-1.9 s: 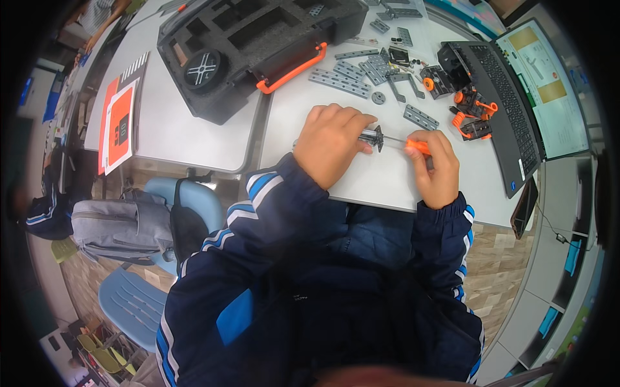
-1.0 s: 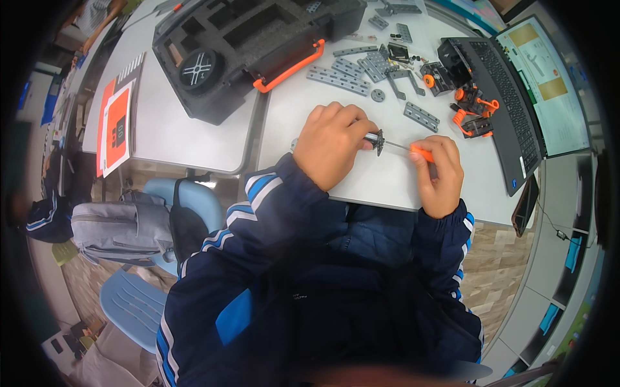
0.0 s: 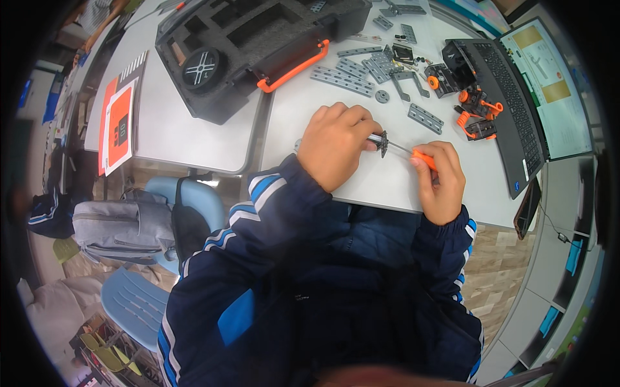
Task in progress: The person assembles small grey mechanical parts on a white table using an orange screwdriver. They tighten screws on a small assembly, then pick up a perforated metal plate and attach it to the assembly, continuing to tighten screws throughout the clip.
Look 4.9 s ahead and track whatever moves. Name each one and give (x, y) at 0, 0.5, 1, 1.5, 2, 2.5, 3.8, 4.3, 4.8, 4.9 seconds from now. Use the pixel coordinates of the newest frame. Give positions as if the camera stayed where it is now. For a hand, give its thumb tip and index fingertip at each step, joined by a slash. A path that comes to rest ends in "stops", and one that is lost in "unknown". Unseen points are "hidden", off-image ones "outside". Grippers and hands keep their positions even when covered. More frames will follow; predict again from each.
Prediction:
right hand: (417, 160)/(421, 153) (422, 162)/(424, 151) (420, 157)/(419, 150) (423, 157)/(427, 150) (419, 160)/(419, 152) (421, 159)/(421, 149) (417, 165)/(423, 162) (416, 161)/(419, 163) (404, 163)/(411, 158) (407, 160)/(413, 156)

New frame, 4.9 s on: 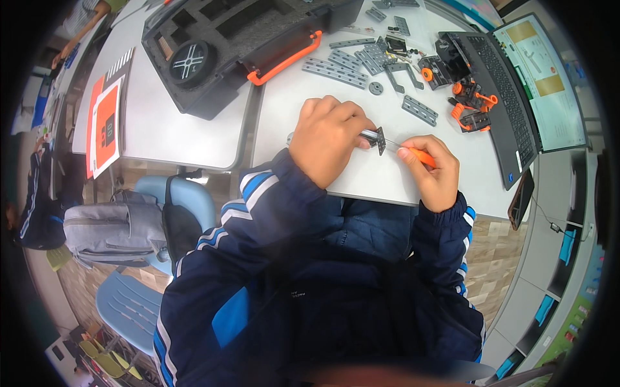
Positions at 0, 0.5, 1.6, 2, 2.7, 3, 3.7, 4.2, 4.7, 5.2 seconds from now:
orange-handled screwdriver: (411, 152) (418, 143) (417, 143) (407, 141) (404, 143) (404, 143) (418, 160) (414, 165) (425, 156) (417, 146)
right hand: (402, 153)/(407, 148) (412, 144)/(416, 139) (404, 147)/(410, 133) (382, 151)/(383, 123) (381, 147)/(384, 127) (382, 147)/(384, 128) (387, 157)/(393, 130) (390, 150)/(394, 131) (399, 154)/(408, 126) (425, 152)/(417, 139)

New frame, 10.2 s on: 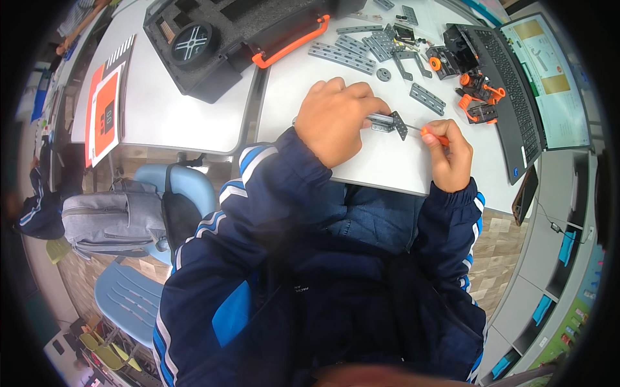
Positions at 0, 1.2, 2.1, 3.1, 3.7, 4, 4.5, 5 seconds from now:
right hand: (428, 134)/(430, 131) (422, 140)/(430, 135) (424, 141)/(428, 133) (427, 138)/(426, 132) (423, 137)/(419, 137) (422, 140)/(421, 144) (431, 140)/(431, 135) (422, 142)/(434, 138)

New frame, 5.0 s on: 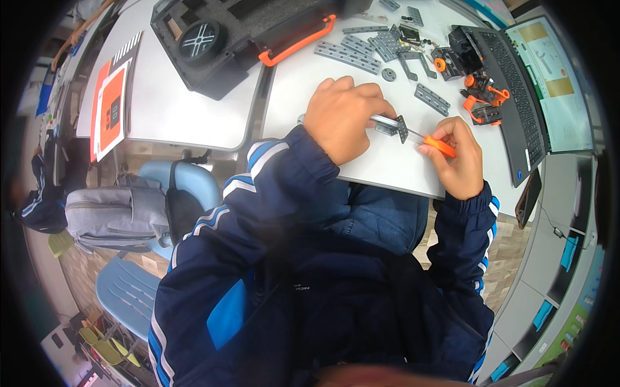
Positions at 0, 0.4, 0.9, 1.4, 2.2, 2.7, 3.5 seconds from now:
right hand: (426, 142)/(438, 138) (430, 141)/(431, 135) (426, 139)/(424, 132) (438, 152)/(445, 139) (446, 145)/(443, 138) (444, 143)/(436, 141) (442, 150)/(441, 139)

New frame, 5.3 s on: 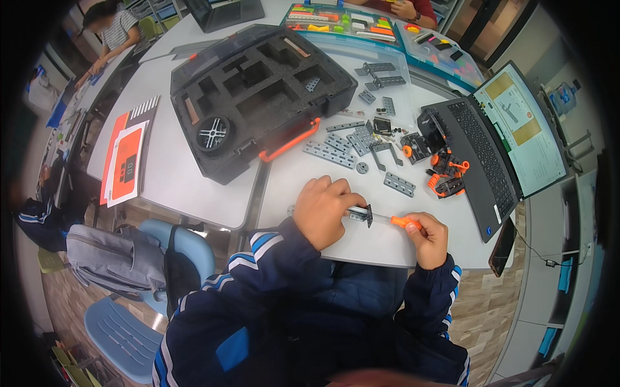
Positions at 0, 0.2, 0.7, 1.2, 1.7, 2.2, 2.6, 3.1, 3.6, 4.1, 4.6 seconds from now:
orange-handled screwdriver: (396, 221) (396, 219) (396, 218) (413, 209) (455, 205) (305, 222) (319, 194) (337, 178) (396, 113) (389, 128) (387, 124)
grey perforated plate assembly: (360, 214) (360, 213) (361, 213) (361, 212) (254, 177) (220, 185) (222, 181) (289, 186) (312, 196) (305, 213) (311, 204)
small grey perforated disc: (292, 211) (292, 211) (292, 211) (292, 211) (292, 211) (292, 212) (314, 192) (338, 170) stops
left hand: (341, 211)/(362, 205) (341, 210)/(362, 205) (341, 210)/(362, 204) (336, 207)/(360, 202) (269, 179)/(257, 166) (244, 187)/(230, 176) (244, 185)/(231, 173) (303, 196)/(297, 183) (321, 205)/(318, 193) (314, 213)/(315, 204) (324, 218)/(325, 207)
right hand: (409, 225)/(407, 220) (408, 221)/(406, 217) (406, 220)/(404, 216) (424, 212)/(420, 209) (447, 209)/(451, 201) (300, 219)/(296, 211) (327, 192)/(315, 184) (341, 176)/(339, 165) (393, 116)/(395, 113) (389, 133)/(391, 126) (384, 129)/(389, 125)

